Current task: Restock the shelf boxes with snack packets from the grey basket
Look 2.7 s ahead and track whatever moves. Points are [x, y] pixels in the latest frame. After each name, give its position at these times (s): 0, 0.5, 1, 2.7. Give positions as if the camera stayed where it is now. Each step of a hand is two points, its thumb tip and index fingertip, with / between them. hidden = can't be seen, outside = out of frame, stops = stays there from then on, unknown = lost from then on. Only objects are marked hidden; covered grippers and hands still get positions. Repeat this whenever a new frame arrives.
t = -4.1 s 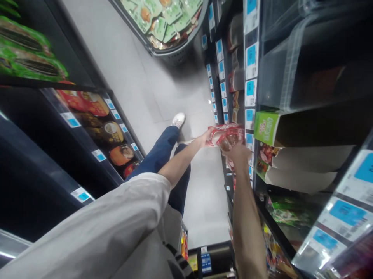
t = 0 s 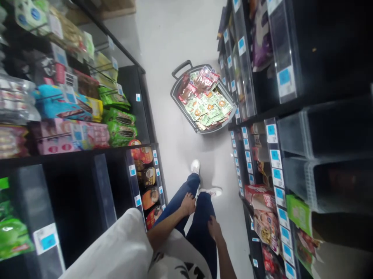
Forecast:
left hand: [197, 209]/[198, 203] [184, 187]/[185, 184] [174, 123]/[175, 122] [189, 99]/[191, 96]
right hand: [206, 216]/[205, 218] [208, 141]/[202, 147] [212, 123]/[212, 127] [201, 83]/[204, 87]

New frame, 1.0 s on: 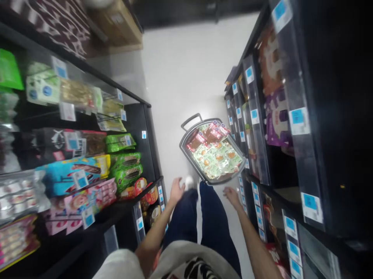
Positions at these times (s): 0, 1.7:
left hand: [183, 185]/[184, 181] [198, 151]/[200, 146]
right hand: [223, 191]/[223, 192] [210, 137]/[213, 139]

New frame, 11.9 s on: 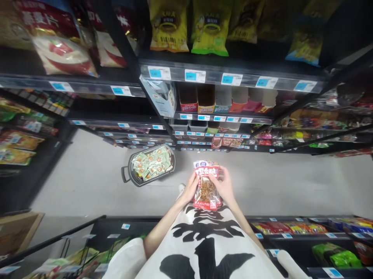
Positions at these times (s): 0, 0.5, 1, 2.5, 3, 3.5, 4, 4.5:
bunch of red snack packets: [207, 186] [212, 182] [226, 192] [238, 182] [238, 174] [251, 145] [233, 142] [227, 144]
left hand: [200, 175]/[203, 167] [209, 172]/[197, 160] [229, 169]/[228, 164] [234, 189]/[235, 183] [234, 179]/[231, 170] [251, 147]/[246, 143] [213, 149]/[216, 152] [209, 143]/[214, 144]
right hand: [209, 173]/[215, 166] [209, 184]/[211, 170] [227, 195]/[219, 183] [240, 190]/[226, 174] [243, 183]/[233, 173] [254, 151]/[245, 144] [234, 145]/[231, 138] [229, 146]/[226, 139]

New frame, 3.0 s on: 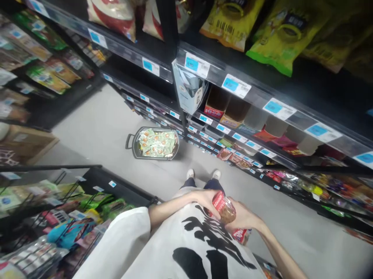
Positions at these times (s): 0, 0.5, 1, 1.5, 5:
bunch of red snack packets: [227, 213] [259, 186] [241, 165] [234, 163] [223, 156]
left hand: [221, 218]/[223, 203] [257, 190]/[255, 181] [217, 161]/[219, 164] [217, 152]/[221, 155] [215, 157]/[218, 160]
right hand: [227, 227]/[223, 207] [259, 195]/[253, 180] [240, 169]/[241, 160] [235, 167]/[235, 158] [225, 159]/[228, 155]

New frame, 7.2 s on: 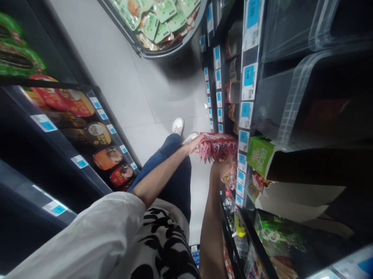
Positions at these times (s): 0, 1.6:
right hand: [221, 153]/[224, 149] [214, 149]/[215, 139]

